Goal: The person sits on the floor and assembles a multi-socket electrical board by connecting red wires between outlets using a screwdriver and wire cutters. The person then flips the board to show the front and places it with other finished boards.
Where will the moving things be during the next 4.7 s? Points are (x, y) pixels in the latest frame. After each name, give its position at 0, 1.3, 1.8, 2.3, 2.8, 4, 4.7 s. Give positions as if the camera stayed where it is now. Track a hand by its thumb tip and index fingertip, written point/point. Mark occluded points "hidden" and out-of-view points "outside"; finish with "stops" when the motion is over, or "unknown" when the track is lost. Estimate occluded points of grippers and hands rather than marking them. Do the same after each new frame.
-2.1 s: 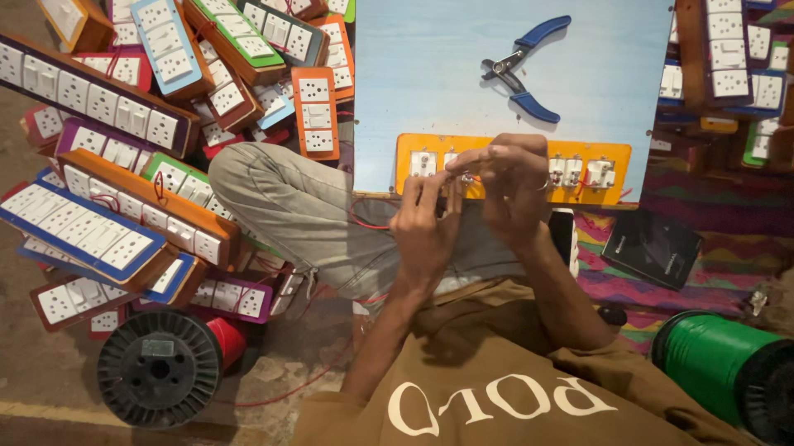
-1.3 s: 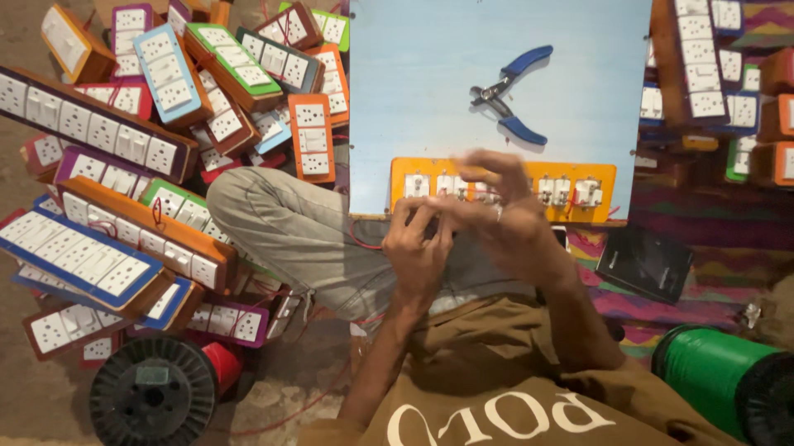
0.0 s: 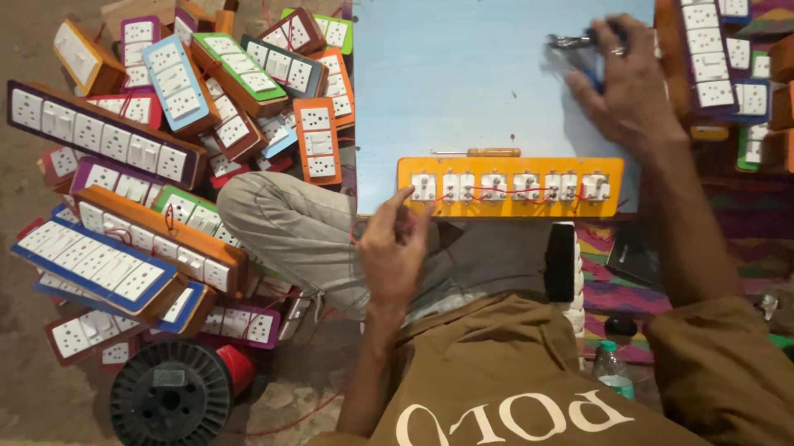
blue-handled wire cutters: (588, 47) (456, 260) (469, 237) (481, 227) (505, 200) (489, 95) (489, 95)
amber-handled screwdriver: (484, 152) (484, 152) (484, 152) (484, 152) (484, 152) (556, 173) (454, 226)
red wire: (357, 238) (426, 243) (425, 216) (432, 210) (415, 214) (392, 219) (404, 216)
left hand: (429, 211)/(411, 191) (435, 251)/(409, 259) (430, 216)/(414, 226) (460, 225)/(432, 213) (444, 219)/(411, 211) (407, 211)/(378, 211) (402, 207)/(388, 201)
right hand: (572, 80)/(603, 34) (444, 270)/(450, 249) (465, 257)/(480, 203) (483, 251)/(493, 201) (486, 214)/(514, 176) (530, 176)/(542, 129) (435, 217)/(443, 211)

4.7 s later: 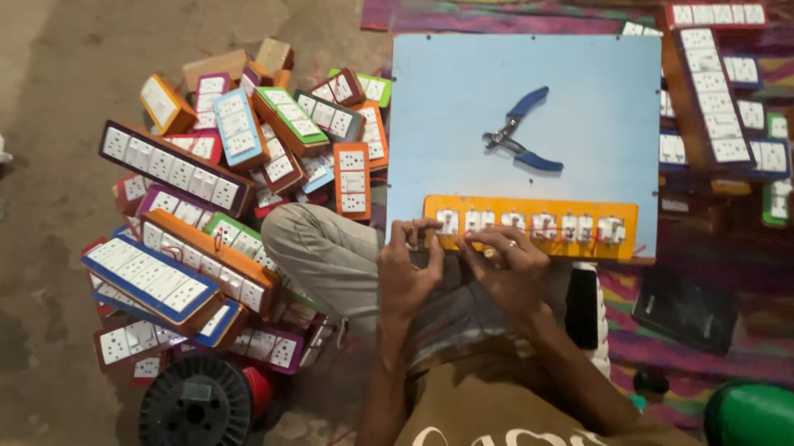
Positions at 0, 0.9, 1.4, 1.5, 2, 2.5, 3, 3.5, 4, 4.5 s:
amber-handled screwdriver: (484, 249) (467, 252) (477, 232) (492, 222) (461, 232) (454, 236) (458, 244) (659, 211) (639, 228) (664, 235)
orange socket board: (530, 228) (530, 228) (530, 228) (530, 228) (530, 228) (530, 228) (530, 228) (526, 216) (504, 222) (509, 222)
red wire: (437, 242) (451, 284) (453, 286) (453, 288) (455, 292) (458, 296) (458, 306) (485, 233) (478, 276) (478, 278)
left hand: (435, 233)/(423, 228) (444, 237)/(426, 231) (443, 240)/(426, 232) (443, 234)/(427, 230) (447, 233)/(420, 235) (431, 235)/(417, 242) (437, 245)/(428, 225) (430, 233)/(431, 229) (601, 239)/(588, 230) (601, 242)/(595, 235)
right hand: (466, 244)/(474, 238) (459, 244)/(459, 231) (472, 241)/(471, 200) (485, 214)/(497, 189) (460, 230)/(470, 217) (453, 244)/(432, 230) (452, 261)/(432, 236) (698, 215)/(706, 197) (648, 234)/(659, 222) (640, 246)/(668, 232)

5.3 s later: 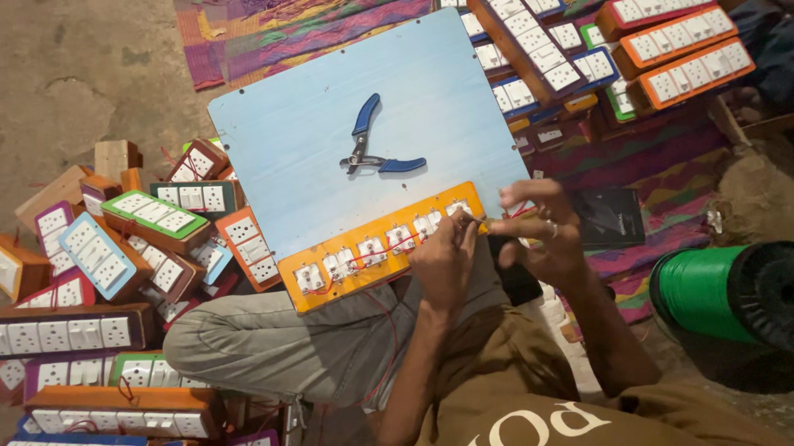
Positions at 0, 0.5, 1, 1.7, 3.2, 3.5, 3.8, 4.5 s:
blue-handled wire cutters: (371, 149) (371, 149) (371, 149) (371, 149) (375, 130) (510, 114) (435, 272) (463, 283)
amber-handled screwdriver: (494, 224) (500, 215) (495, 215) (501, 221) (378, 208) stops
red wire: (390, 310) (393, 315) (390, 309) (384, 312) (377, 308) (379, 263) (393, 251) (428, 266)
left hand: (479, 221)/(465, 218) (466, 250)/(465, 227) (466, 243)/(466, 226) (467, 230)/(472, 211) (470, 237)/(466, 217) (408, 274)/(416, 256) (399, 259)/(388, 250) (431, 290)/(421, 286)
right hand: (496, 234)/(499, 225) (506, 214)/(507, 220) (505, 216)/(506, 219) (501, 225)/(505, 202) (382, 180)/(360, 109) (531, 102)/(501, 133) (435, 288)/(424, 283) (463, 296)/(461, 267)

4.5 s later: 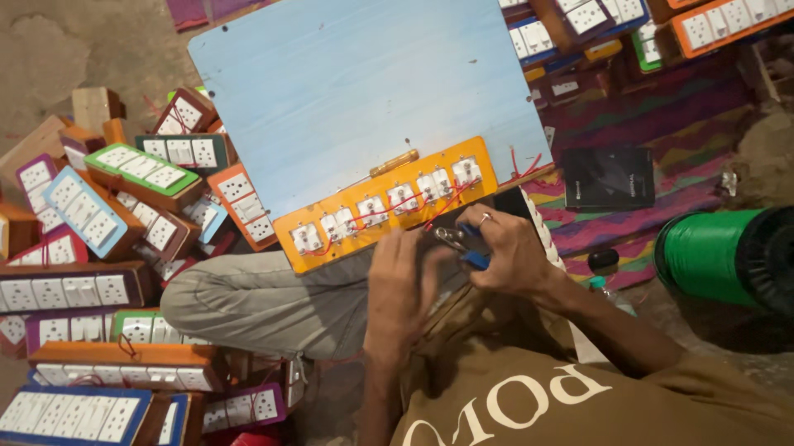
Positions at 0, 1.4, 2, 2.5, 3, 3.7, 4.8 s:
blue-handled wire cutters: (464, 244) (499, 191) (352, 102) stops
amber-handled screwdriver: (386, 167) (386, 167) (360, 171) (387, 200) (396, 212) (433, 213) (426, 203)
red wire: (428, 225) (445, 194) (391, 204) (387, 209) (382, 211) (346, 225) (345, 354)
left hand: (431, 251)/(420, 247) (484, 190)/(443, 194) (403, 204)/(380, 210) (402, 203)/(383, 202) (401, 205)/(384, 199) (369, 229)/(366, 226) (391, 226)/(385, 201)
right hand: (463, 257)/(462, 227) (496, 207)/(496, 198) (378, 163)/(379, 153) (425, 176)/(419, 169) (415, 208)/(399, 203) (420, 206)/(417, 197) (411, 196)/(410, 184)

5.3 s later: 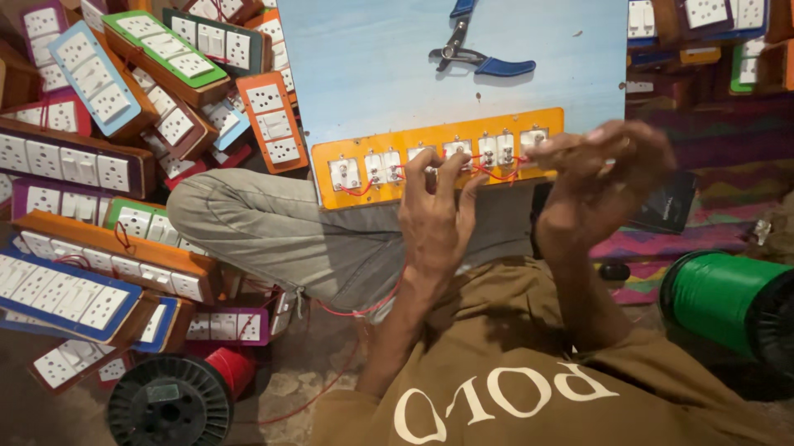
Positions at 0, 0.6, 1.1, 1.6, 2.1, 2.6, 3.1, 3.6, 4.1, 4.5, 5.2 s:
blue-handled wire cutters: (466, 45) (466, 45) (466, 45) (466, 45) (466, 45) (463, 39) (584, 102) (449, 224) (477, 243) (516, 214) (520, 195)
amber-handled screwdriver: (527, 159) (493, 168) (496, 173) (494, 183) (485, 204) (420, 100) (435, 126) stops
red wire: (378, 301) (387, 291) (394, 288) (393, 288) (392, 288) (392, 297) (339, 290) (341, 295) (352, 293) (356, 281) (361, 274)
left hand: (480, 179)/(461, 156) (470, 172)/(465, 160) (458, 186)/(467, 159) (458, 188)/(468, 160) (469, 194)/(466, 163) (459, 191)/(471, 164) (409, 193)/(402, 181) (424, 197)/(413, 188) (443, 231)/(427, 240) (439, 196)/(428, 191) (480, 188)/(463, 172)
right hand: (562, 180)/(603, 129) (510, 168)/(509, 158) (498, 185)/(493, 162) (501, 183)/(480, 170) (495, 195)/(502, 177) (437, 74)/(437, 25) (597, 106)/(555, 119) (434, 239)/(442, 226) (470, 256)/(467, 229) (493, 222)/(512, 184) (513, 215)/(524, 165)

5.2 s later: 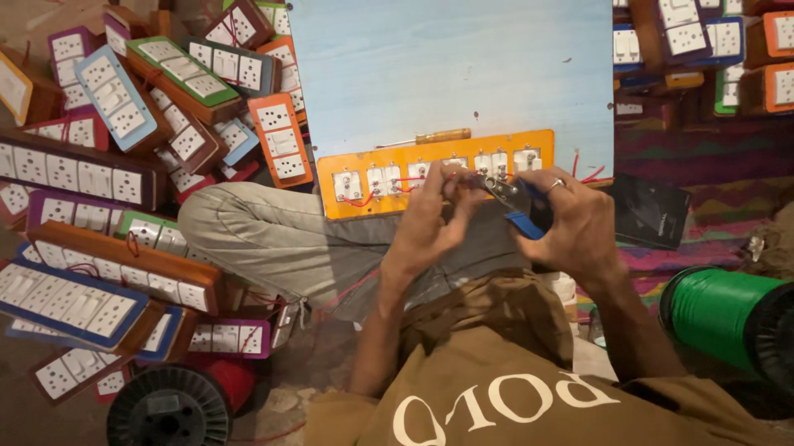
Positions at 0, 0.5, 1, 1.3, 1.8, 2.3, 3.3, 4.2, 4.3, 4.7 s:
blue-handled wire cutters: (516, 202) (519, 113) (454, 43) stops
amber-handled screwdriver: (434, 138) (434, 138) (441, 137) (501, 147) (525, 161) (469, 201) (457, 197) (460, 194) (459, 194) (451, 191)
red wire: (362, 280) (362, 298) (339, 296) (339, 297) (338, 291) (340, 288) (345, 293) (342, 282) (341, 283) (342, 273)
left hand: (477, 196)/(461, 181) (474, 205)/(427, 199) (434, 195)/(408, 205) (427, 191)/(401, 200) (427, 193)/(408, 192) (416, 200)/(404, 200) (395, 204)/(406, 189) (411, 211)/(413, 189) (413, 211)/(417, 185) (421, 200)/(424, 179)
right hand: (510, 221)/(520, 174) (500, 149)/(534, 95) (465, 132)/(469, 121) (500, 146)/(519, 118) (510, 169)/(509, 141) (448, 189)/(451, 181) (438, 187)/(441, 176) (440, 185)/(445, 174) (441, 185)/(444, 174) (446, 203)/(441, 174)

